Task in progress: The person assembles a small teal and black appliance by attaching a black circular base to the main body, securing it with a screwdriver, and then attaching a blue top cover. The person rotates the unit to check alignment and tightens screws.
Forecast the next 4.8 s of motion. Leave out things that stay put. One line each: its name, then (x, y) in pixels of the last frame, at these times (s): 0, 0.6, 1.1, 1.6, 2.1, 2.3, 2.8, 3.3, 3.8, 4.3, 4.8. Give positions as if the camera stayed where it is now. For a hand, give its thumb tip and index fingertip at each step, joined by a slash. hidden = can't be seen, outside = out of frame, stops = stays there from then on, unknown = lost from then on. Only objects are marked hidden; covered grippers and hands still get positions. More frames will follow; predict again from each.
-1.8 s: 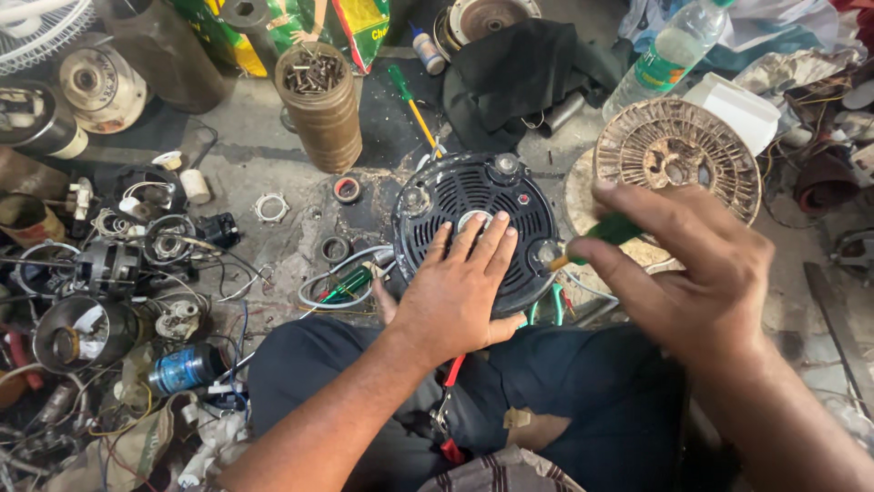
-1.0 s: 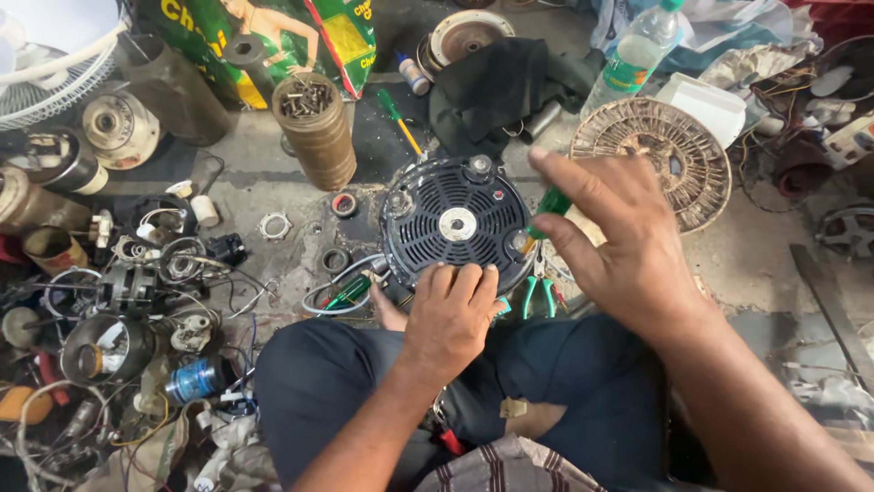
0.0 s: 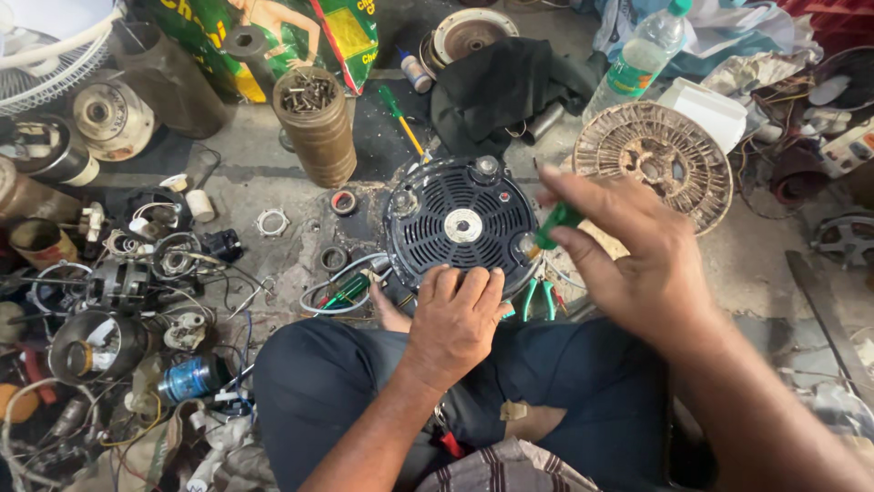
teal and black mixer grinder: (462, 228) (462, 229) (460, 230) (462, 230) (457, 230) (457, 226) (451, 235) (456, 229) (451, 238) (433, 232) (446, 232)
green-handled screwdriver with yellow shaft: (553, 227) (559, 221) (563, 219) (584, 302) (585, 290) (580, 299) (478, 122) (436, 117) (453, 153) (496, 258) (490, 264)
left hand: (507, 311)/(500, 272) (508, 311)/(501, 273) (508, 312)/(499, 273) (504, 310)/(500, 275) (504, 308)/(496, 272) (502, 308)/(493, 270) (491, 326)/(457, 274) (419, 219)/(392, 196) (351, 214)/(385, 201) (424, 291)/(377, 219) (449, 327)/(436, 274)
right hand: (555, 236)/(558, 170) (557, 239)/(563, 169) (576, 203)/(603, 148) (537, 265)/(545, 239) (539, 248)/(545, 238) (549, 229)/(549, 242) (485, 117)/(517, 62) (451, 121)/(465, 42) (460, 119)/(476, 139) (513, 246)/(551, 180) (503, 257)/(547, 206)

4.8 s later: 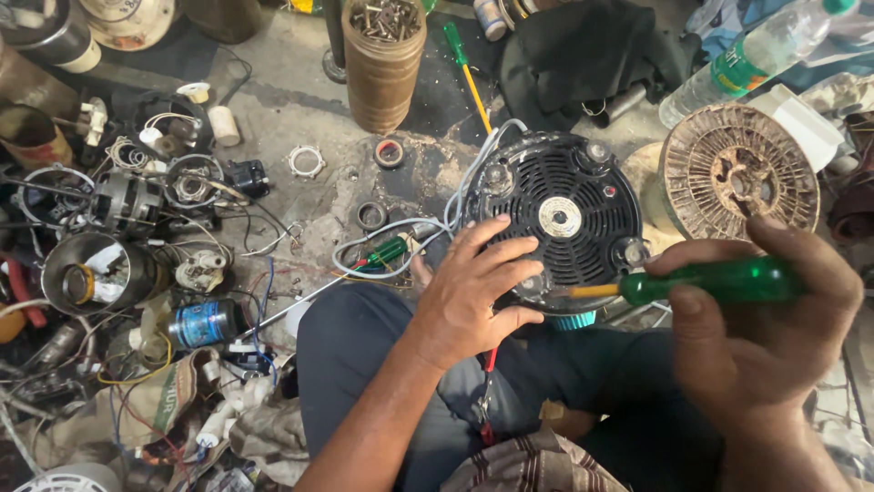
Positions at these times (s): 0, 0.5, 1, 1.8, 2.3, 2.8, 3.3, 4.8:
green-handled screwdriver with yellow shaft: (655, 286) (657, 277) (651, 279) (680, 294) (670, 292) (654, 289) (659, 294) (630, 285)
left hand: (534, 323)/(537, 268) (538, 324)/(544, 270) (544, 323)/(540, 255) (561, 307)/(549, 292) (545, 322)/(561, 274) (544, 324)/(548, 247) (545, 325)/(549, 248) (548, 328)/(549, 262)
right hand: (671, 281)/(765, 242) (680, 265)/(759, 217) (669, 273)/(750, 225) (700, 283)/(796, 240) (692, 293)/(778, 251) (662, 290)/(758, 241) (671, 296)/(762, 248) (640, 274)/(689, 197)

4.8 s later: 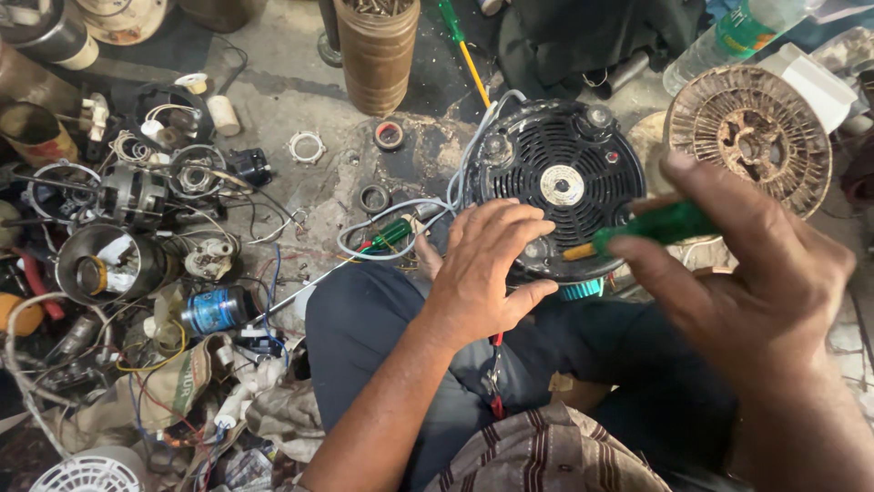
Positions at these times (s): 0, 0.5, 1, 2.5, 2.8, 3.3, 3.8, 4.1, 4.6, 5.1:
green-handled screwdriver with yellow shaft: (625, 236) (627, 230) (617, 223) (630, 217) (628, 228) (798, 49) (614, 33) (601, 12) outside outside
left hand: (550, 293)/(548, 225) (550, 292)/(545, 214) (548, 292)/(544, 213) (547, 285)/(545, 207) (548, 125)/(556, 73) (534, 127)/(528, 100) (520, 121)/(509, 94) (514, 125)/(508, 95) stops
right hand: (637, 227)/(682, 141) (635, 229)/(665, 135) (629, 232)/(649, 145) (615, 248)/(634, 171) (609, 255)/(639, 186) (791, 96)/outside (630, 63)/outside (618, 49)/outside (573, 35)/outside outside

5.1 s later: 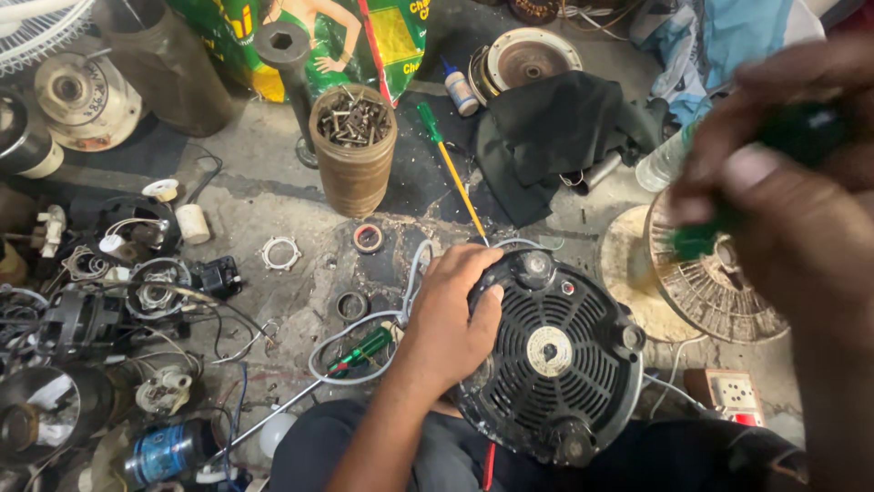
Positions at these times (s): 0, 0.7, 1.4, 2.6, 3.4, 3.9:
teal and black mixer grinder: (546, 353) (469, 288) (385, 282) (430, 291) (474, 298) (507, 311)
green-handled screwdriver with yellow shaft: (724, 219) (610, 459) (557, 491) stops
grey power plug with cord: hidden hidden hidden (825, 395) (749, 392) (777, 419)
left hand: (494, 291)/(495, 252) (395, 225)/(394, 204) (302, 248)/(311, 246) (346, 276)/(355, 255) (385, 270)/(384, 246) (398, 262)/(404, 245)
right hand: (708, 169)/(707, 111) (632, 354)/(601, 357) (788, 415)/(785, 401) (805, 405)/(819, 381) (744, 407)/(744, 371) (590, 328)/(605, 281)

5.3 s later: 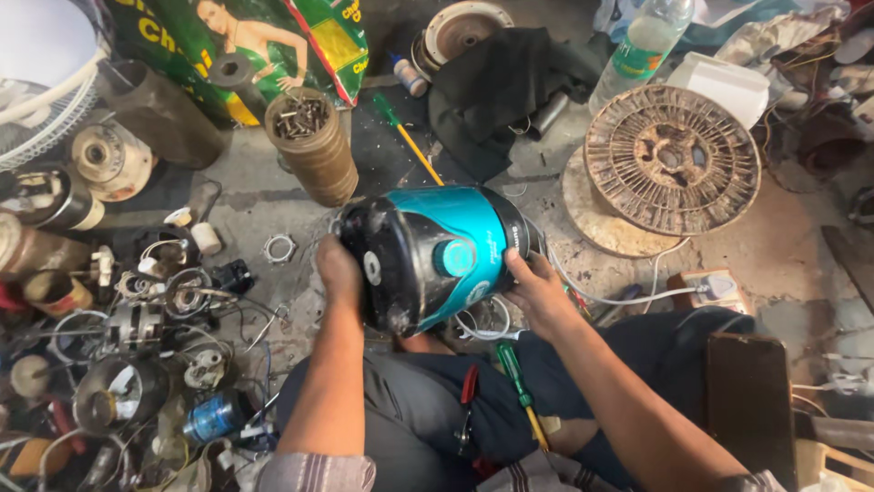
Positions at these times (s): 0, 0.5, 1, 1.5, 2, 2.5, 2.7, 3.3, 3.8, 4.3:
teal and black mixer grinder: (437, 257) (373, 278) (308, 303) (288, 293) (432, 287) (450, 282) (396, 233) (337, 254) (331, 253) (398, 245)
left hand: (330, 238)/(347, 239) (338, 256)/(373, 256) (291, 274)/(334, 267) (279, 284)/(328, 273) (284, 232)/(328, 226) (318, 227)/(353, 219) (327, 230)/(380, 226) (282, 257)/(338, 235) (277, 261)/(334, 233) (298, 242)/(357, 221)
right hand: (513, 254)/(506, 249) (403, 374)/(489, 281) (338, 394)/(311, 402) (236, 439)/(252, 382) (553, 273)/(522, 266) (575, 242)/(538, 232) (466, 245)/(509, 168) (300, 389)/(359, 250) (288, 379)/(346, 244) (456, 321)/(540, 151)

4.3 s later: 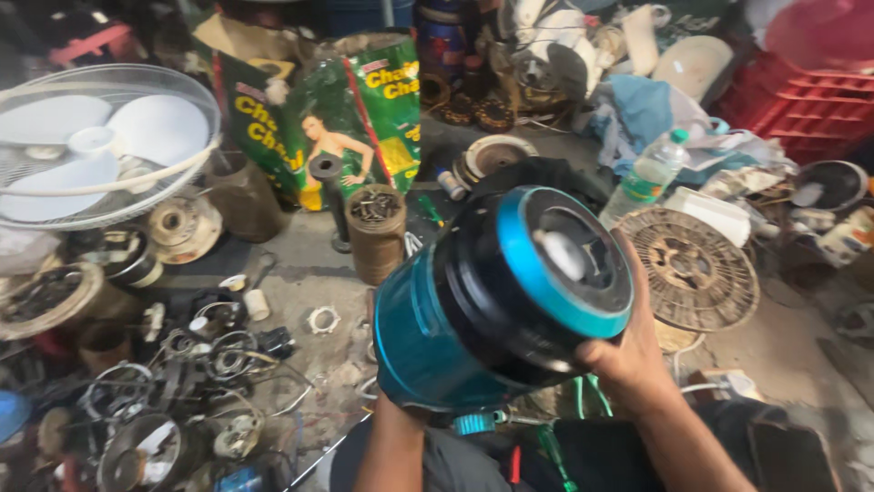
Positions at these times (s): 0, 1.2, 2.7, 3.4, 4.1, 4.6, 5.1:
teal and black mixer grinder: (494, 301) (521, 315) (522, 295) (534, 299) stops
left hand: (385, 298)/(440, 283) (430, 303)/(457, 292) (450, 292)/(469, 289) (476, 287)/(470, 266) (477, 286)/(472, 265) (478, 286)/(474, 264) (487, 289)/(479, 262)
right hand: (589, 350)/(621, 231) (570, 403)/(596, 244) (557, 345)/(593, 257) (531, 382)/(543, 380) (552, 373)/(527, 383) (550, 376)/(537, 379) (552, 376)/(537, 378)

